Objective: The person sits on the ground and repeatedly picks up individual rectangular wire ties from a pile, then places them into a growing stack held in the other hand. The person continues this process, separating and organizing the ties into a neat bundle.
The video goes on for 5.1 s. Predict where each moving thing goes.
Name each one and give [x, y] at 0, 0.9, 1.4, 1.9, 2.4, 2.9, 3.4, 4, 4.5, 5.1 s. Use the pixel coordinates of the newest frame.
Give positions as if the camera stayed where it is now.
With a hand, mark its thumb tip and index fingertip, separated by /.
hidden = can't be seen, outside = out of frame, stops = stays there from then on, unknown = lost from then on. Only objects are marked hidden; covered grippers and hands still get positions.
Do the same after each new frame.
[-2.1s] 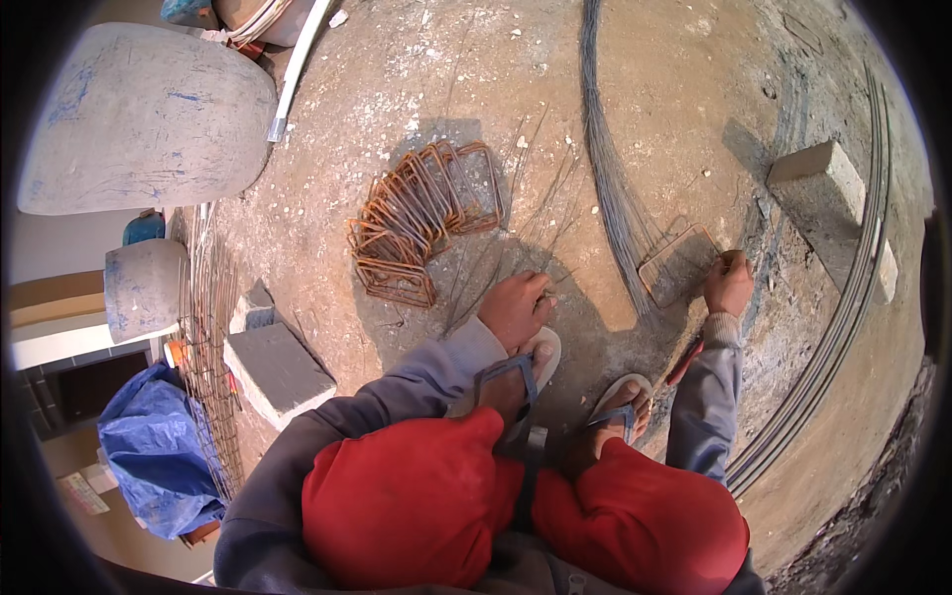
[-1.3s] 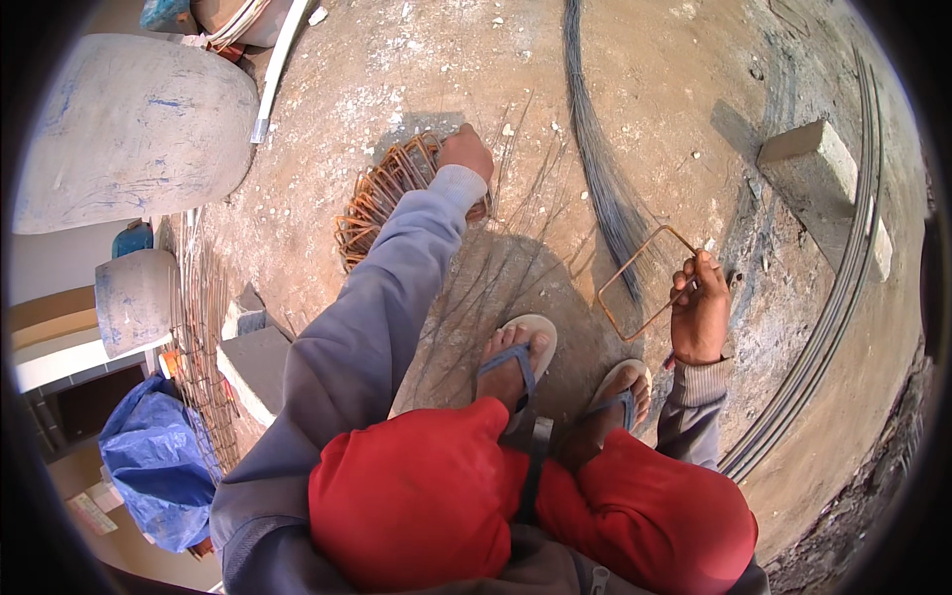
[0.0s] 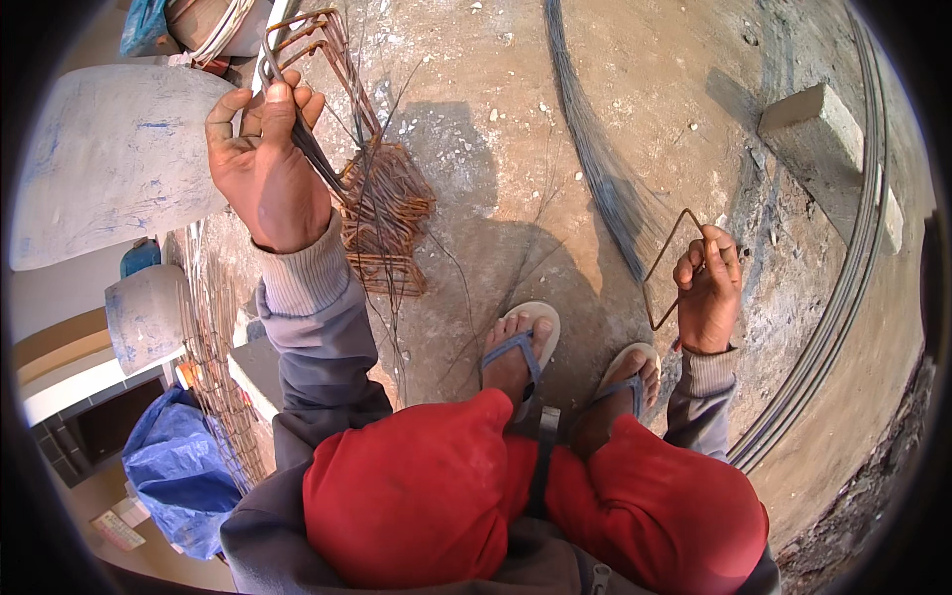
stack of rusty rectangular wire ties: [677, 268] [585, 232] [530, 195] [768, 249] [790, 285] [763, 273] [752, 266] [624, 294] [646, 297] [631, 288]
small bunch of rusty rectangular wire ties: [320, 101] [541, 230] hidden hidden hidden hidden hidden hidden [580, 287] [599, 281]
loose thin wire strands: [390, 223] hidden hidden [502, 296] [532, 243] [475, 297] [456, 367] hidden hidden hidden
left hand: [276, 91]/[253, 90] [493, 223]/[505, 206] [494, 228]/[496, 224] [413, 163]/[413, 162] [550, 251]/[505, 198] [457, 334]/[457, 316] [485, 384]/[474, 366] [631, 345]/[635, 294] [591, 299]/[595, 283] [603, 297]/[609, 286]
right hand: [715, 244]/[706, 229] [606, 228]/[590, 240] [534, 201]/[541, 211] [814, 252]/[798, 256] [848, 305]/[824, 303] [821, 276]/[799, 281] [810, 266]/[787, 271] [622, 298]/[614, 292] [651, 283]/[660, 244] [647, 280]/[655, 257]

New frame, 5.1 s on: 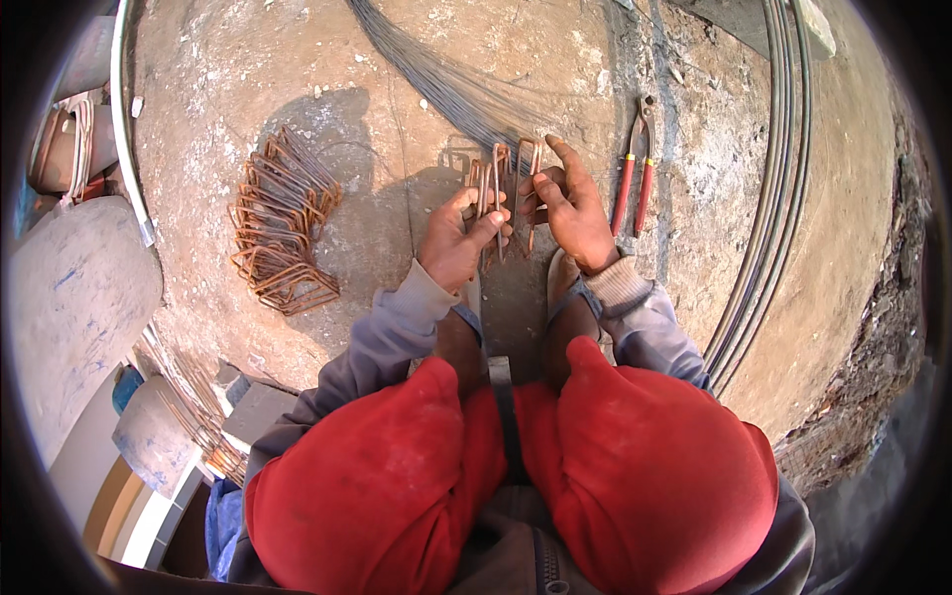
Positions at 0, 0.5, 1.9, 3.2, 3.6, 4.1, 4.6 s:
stack of rusty rectangular wire ties: [528, 193] [547, 173] [454, 168] [549, 159] [553, 156] [522, 185] [542, 170]
small bunch of rusty rectangular wire ties: [491, 201] [456, 195] [432, 178] [461, 193] [478, 188] [467, 185] [463, 190]
left hand: [499, 216]/[502, 201] [464, 196]/[467, 186] [446, 183]/[448, 162] [464, 204]/[456, 179] [458, 199]/[455, 178] [473, 198]/[473, 175] [461, 190]/[461, 174]
right hand: [540, 177]/[544, 149] [598, 153]/[591, 136] [496, 236]/[495, 229] [556, 174]/[548, 179] [566, 168]/[551, 169] [536, 198]/[512, 202] [564, 178]/[545, 186]

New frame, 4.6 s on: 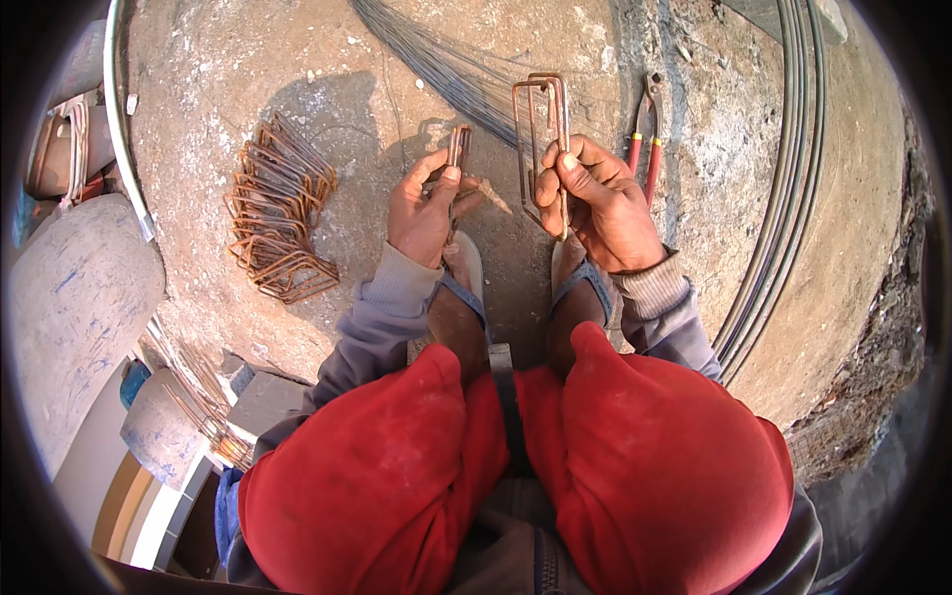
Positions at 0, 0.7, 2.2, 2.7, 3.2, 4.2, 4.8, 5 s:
stack of rusty rectangular wire ties: [543, 149] [525, 158] [543, 159] [550, 155] [521, 151] [527, 158] [524, 166] [513, 175]
small bunch of rusty rectangular wire ties: [461, 171] [432, 168] [455, 173] [462, 156] [459, 164] [483, 176] [488, 172] [489, 169]
left hand: [459, 171]/[460, 154] [436, 171]/[425, 167] [448, 197]/[451, 159] [462, 185]/[445, 169] [505, 196]/[497, 194] [479, 188]/[479, 160] [474, 175]/[477, 151] [480, 177]/[484, 156]
right hand: [566, 157]/[546, 166] [531, 172]/[518, 185] [565, 158]/[545, 162] [570, 156]/[551, 159] [507, 169]/[512, 160] [537, 171]/[523, 164] [532, 180]/[516, 168] [524, 189]/[506, 181]

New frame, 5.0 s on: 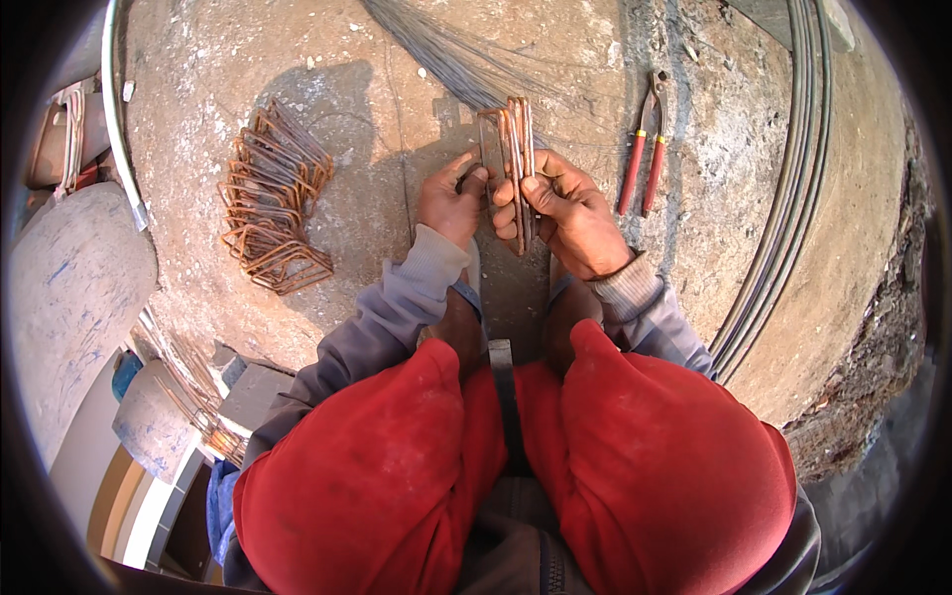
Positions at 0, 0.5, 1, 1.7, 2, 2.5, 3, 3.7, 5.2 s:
stack of rusty rectangular wire ties: [516, 167] [520, 165] [490, 175] [505, 173] [511, 174] stops
rusty rectangular wire tie: hidden hidden hidden hidden hidden [286, 176] [300, 167] [343, 162] [432, 181]
left hand: [481, 169]/[485, 148] [484, 165]/[498, 159] [488, 176]/[495, 174] [322, 113]/[271, 107] [332, 101]/[284, 95] [265, 191]/[252, 167] [279, 166]/[244, 160] [329, 127]/[327, 114] [405, 148]/[410, 132]
right hand: [527, 181]/[509, 173] [526, 182]/[510, 164] [501, 199]/[482, 193] [509, 192]/[497, 182] [520, 190]/[509, 182] [528, 188]/[517, 178] [530, 185]/[521, 174] [531, 190]/[521, 181] [521, 190]/[520, 179]

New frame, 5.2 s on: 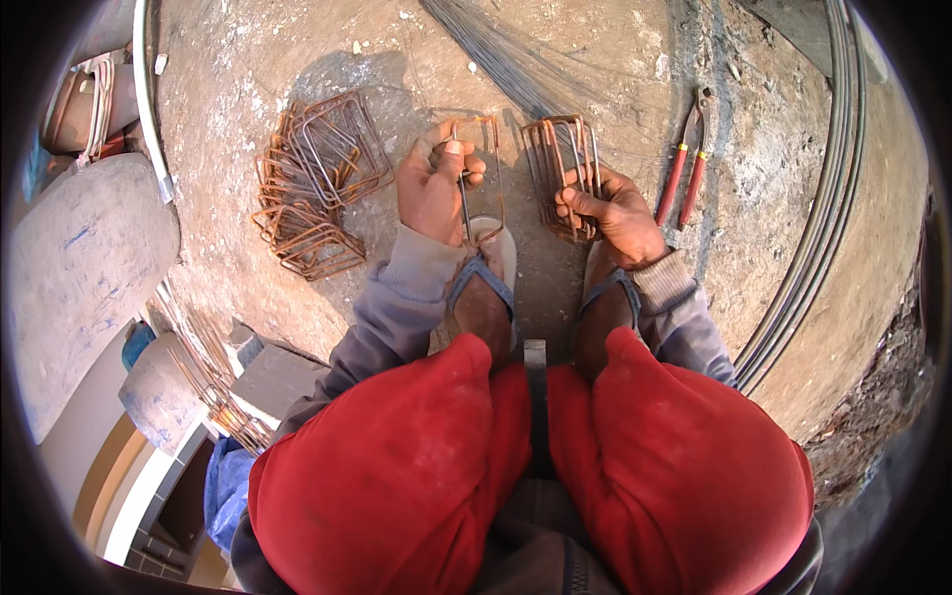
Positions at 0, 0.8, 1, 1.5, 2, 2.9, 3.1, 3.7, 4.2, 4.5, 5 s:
stack of rusty rectangular wire ties: [562, 176] [564, 174] [566, 174] [561, 171] [553, 175] [551, 224] [566, 208] [561, 164] [554, 167] [563, 167] [568, 174]
rusty rectangular wire tie: [478, 176] [475, 148] [485, 144] [525, 168] hidden hidden hidden hidden hidden hidden hidden
left hand: [454, 140]/[459, 124] [510, 147]/[494, 134] [489, 158]/[490, 138] [526, 215]/[559, 211] [537, 206]/[552, 173] [539, 242]/[540, 206] [555, 237]/[552, 218] [564, 214]/[559, 198] [558, 200]/[554, 181] [564, 212]/[560, 191] [561, 206]/[557, 188]
right hand: [566, 192]/[565, 182] [570, 189]/[566, 181] [573, 189]/[569, 182] [564, 182]/[553, 182] [554, 190]/[539, 179] [583, 246]/[568, 220] [590, 201]/[585, 169] [555, 178]/[535, 176] [586, 157]/[555, 167] [591, 155]/[558, 169] [585, 163]/[561, 170]

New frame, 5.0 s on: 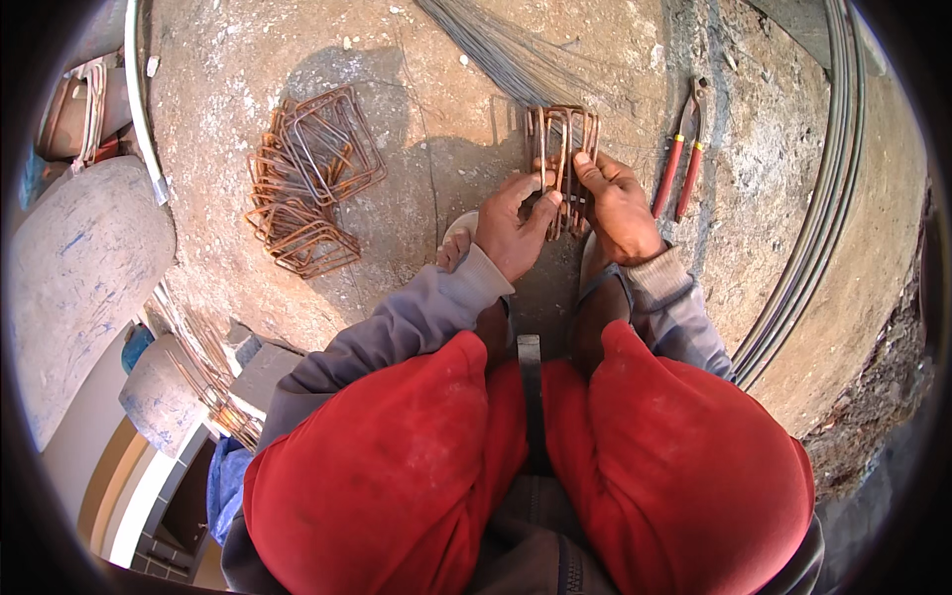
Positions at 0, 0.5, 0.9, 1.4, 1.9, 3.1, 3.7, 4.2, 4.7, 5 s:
rusty rectangular wire tie: hidden hidden hidden [328, 145] [332, 140] [455, 132] [369, 127] [493, 176] [528, 159] [521, 173]
left hand: [555, 199]/[551, 181] [560, 210]/[552, 171] [557, 208]/[554, 177] [410, 134]/[394, 126] [309, 137]/[293, 135] [446, 130]/[443, 114] [350, 96]/[358, 89] [477, 128]/[492, 124] [527, 147]/[520, 126] [532, 200]/[534, 176]
right hand: [579, 155]/[556, 162] [578, 168]/[565, 159] [573, 171]/[565, 156] [569, 174]/[563, 158] [574, 172]/[566, 158] [576, 172]/[568, 161] [573, 169]/[566, 159] [566, 171]/[562, 164] [557, 178]/[551, 167] [554, 177]/[548, 170]

